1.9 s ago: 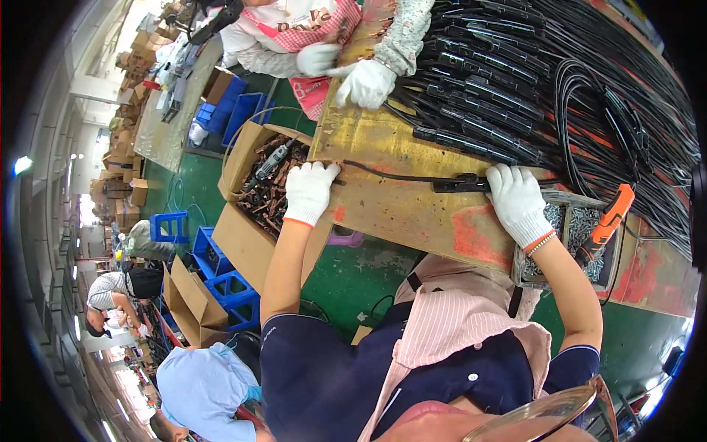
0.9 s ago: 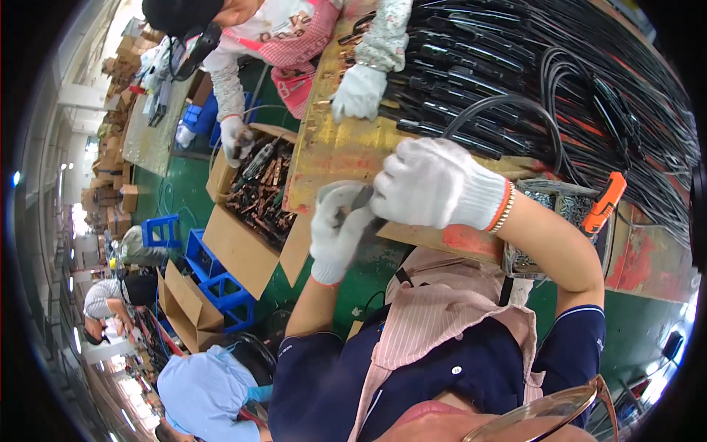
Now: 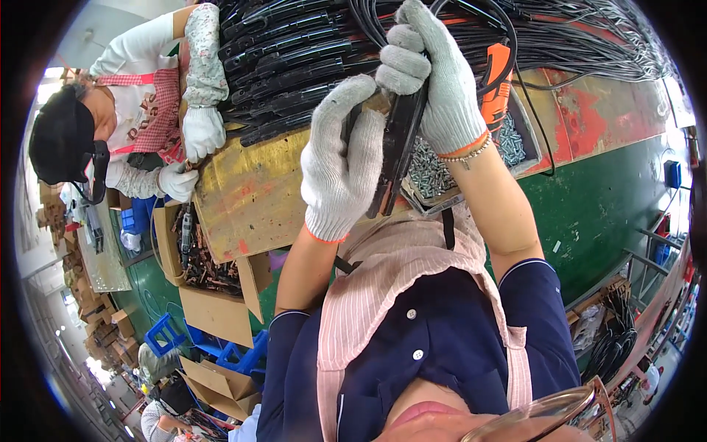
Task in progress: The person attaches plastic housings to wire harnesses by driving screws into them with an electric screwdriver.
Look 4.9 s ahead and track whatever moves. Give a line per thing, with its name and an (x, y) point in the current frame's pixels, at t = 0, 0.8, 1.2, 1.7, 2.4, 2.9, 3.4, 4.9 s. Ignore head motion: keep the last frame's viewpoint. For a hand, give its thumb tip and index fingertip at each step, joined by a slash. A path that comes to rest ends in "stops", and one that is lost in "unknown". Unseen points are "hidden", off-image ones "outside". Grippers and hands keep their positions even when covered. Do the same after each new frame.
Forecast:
orange electric screwdriver: (496, 88) (496, 88) (491, 103) (559, 122) (538, 122) (568, 133) (540, 125) (581, 119)
black plastic clamp housing with cable: (402, 133) (397, 111) (348, 119) (362, 111) (365, 107) (373, 113) (372, 111) (364, 108)
left hand: (371, 116)/(363, 84) (420, 153)/(382, 96) (380, 140)/(372, 122) (383, 133)/(386, 137) (401, 135)/(387, 120) (365, 124)/(400, 136) (354, 124)/(406, 142) (395, 134)/(388, 129)
right hand: (418, 6)/(421, 29) (376, 4)/outside (486, 107)/(516, 84) (588, 107)/(570, 79) (512, 115)/(516, 113) (596, 124)/(599, 97) (536, 120)/(546, 85) (553, 100)/(581, 84)

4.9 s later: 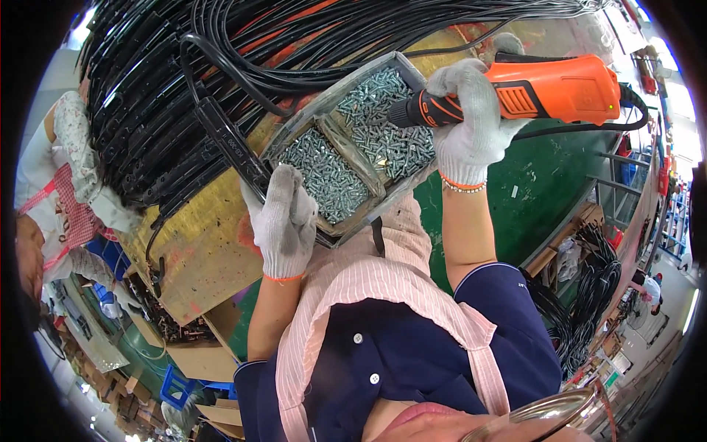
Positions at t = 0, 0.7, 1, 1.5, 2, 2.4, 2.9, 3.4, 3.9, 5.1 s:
orange electric screwdriver: (510, 94) (513, 86) (518, 83) (402, 81) (397, 108) (349, 128) (334, 126) (564, 151) (561, 150) (380, 82)
black plastic clamp housing with cable: (239, 152) (237, 151) (240, 153) (240, 144) (246, 143) (257, 137) (257, 135) (149, 128) outside hidden
black plastic clamp housing with cable: (199, 183) (199, 183) (199, 183) (199, 183) (199, 183) (199, 183) (199, 183) hidden hidden (216, 180)
left hand: (280, 170)/(273, 163) (294, 171)/(277, 160) (294, 173)/(268, 156) (297, 167)/(279, 151) (304, 167)/(280, 152) (307, 170)/(273, 148) (308, 172)/(275, 148) (241, 123)/(163, 117) (324, 24)/outside (179, 296)/(171, 297)
right hand: (465, 75)/(506, 43) (480, 55)/(519, 38) (543, 54)/(547, 44) (418, 36)/(419, 19) (392, 73)/(424, 13) (289, 121)/(328, 13) (251, 133)/(257, 44) (585, 133)/(590, 115) (569, 135)/(589, 126) (245, 186)/(219, 183)

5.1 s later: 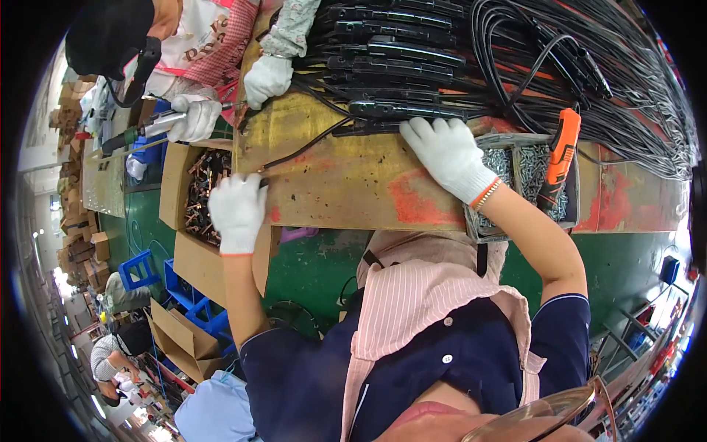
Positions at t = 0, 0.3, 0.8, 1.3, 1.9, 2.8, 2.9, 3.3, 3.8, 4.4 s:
black plastic clamp housing with cable: (395, 127) (390, 131) (405, 145) (393, 166) (292, 212) (468, 168) (475, 164) (486, 161) (486, 156) (457, 130)
black plastic clamp housing with cable: (407, 110) (407, 110) (388, 133) (394, 124) stops
left hand: (265, 189)/(255, 184) (248, 185)/(240, 176) (257, 209)/(251, 203) (228, 225)/(221, 211) (251, 241)/(244, 227) (461, 145)/(456, 104) (466, 137)/(464, 99) (471, 143)/(480, 127) (439, 169)/(440, 139) (484, 175)/(479, 144)
right hand: (424, 149)/(408, 130) (406, 135)/(406, 124) (414, 139)/(415, 117) (407, 170)/(402, 149) (319, 202)/(310, 187) (541, 72)/(533, 84) (546, 72)/(537, 79) (536, 55)/(537, 72) (540, 62)/(507, 64) (562, 169)/(588, 144)

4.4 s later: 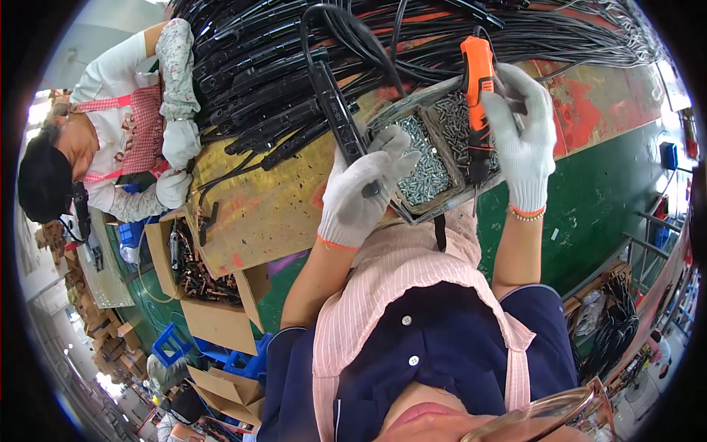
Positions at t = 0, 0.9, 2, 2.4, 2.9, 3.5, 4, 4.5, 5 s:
orange electric screwdriver: (478, 102) (526, 97) (538, 116) (524, 123) (538, 165) (529, 121) (561, 102) (567, 92) (513, 92)
black plastic clamp housing with cable: (342, 124) (340, 118) (355, 117) (352, 119) (351, 113) (352, 115) (348, 115) (343, 113) (349, 108)
left hand: (385, 157)/(371, 126) (369, 150)/(370, 131) (324, 138)/(386, 149) (319, 141)/(381, 148) (331, 136)/(384, 145) (327, 139)/(381, 152) (328, 142)/(372, 125) (344, 137)/(374, 131) (400, 141)/(377, 127)
right hand: (470, 109)/(495, 65) (509, 92)/(514, 44) (557, 92)/(559, 69) (524, 105)/(533, 73) (474, 129)/(479, 129) (464, 116)/(496, 64) (529, 80)/(561, 64) (550, 70)/(574, 59) (534, 63)/(532, 54)

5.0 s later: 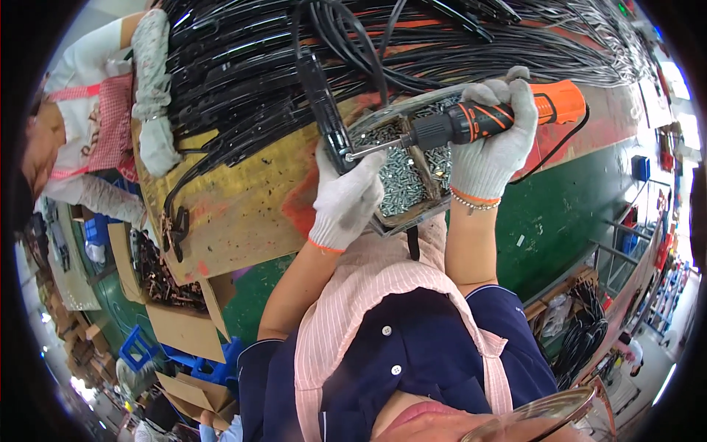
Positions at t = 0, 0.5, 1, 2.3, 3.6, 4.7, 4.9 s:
orange electric screwdriver: (503, 114) (495, 121) (494, 126) (610, 220) (458, 106) stops
black plastic clamp housing with cable: (327, 114) (326, 116) (336, 114) (270, 155) hidden hidden hidden
black plastic clamp housing with cable: (265, 136) (265, 136) (265, 136) hidden (264, 144) (177, 288) (202, 196)
left hand: (378, 153)/(354, 136) (378, 154)/(356, 145) (382, 163)/(344, 136) (329, 154)/(304, 132) (198, 222)/(190, 221) (180, 286)/(167, 262) (167, 252)/(245, 192)
right hand: (527, 87)/(525, 77) (508, 96)/(518, 81) (442, 114)/(492, 27) (607, 218)/(637, 187) (320, 148)/(292, 119) (194, 245)/(180, 242) (204, 178)/(165, 134)

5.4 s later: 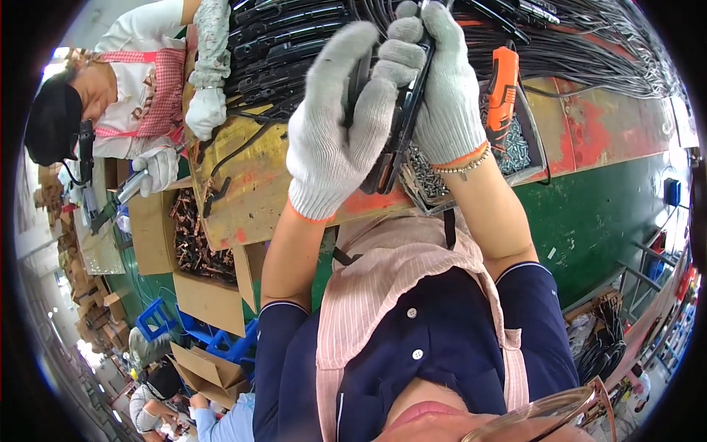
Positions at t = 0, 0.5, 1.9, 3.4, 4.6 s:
orange electric screwdriver: (500, 97) (500, 97) (548, 118) (542, 132) (555, 134)
black plastic clamp housing with cable: (400, 122) (393, 124) (354, 120) (375, 113) (382, 109)
left hand: (391, 85)/(363, 43) (360, 111)/(361, 83) (395, 148)/(380, 133) (360, 127)/(415, 141) (361, 127)/(412, 146)
right hand: (434, 8)/(410, 12) (404, 13)/(383, 16) (585, 105)/(565, 71) (559, 105)/(561, 95) (506, 119)/(532, 58)

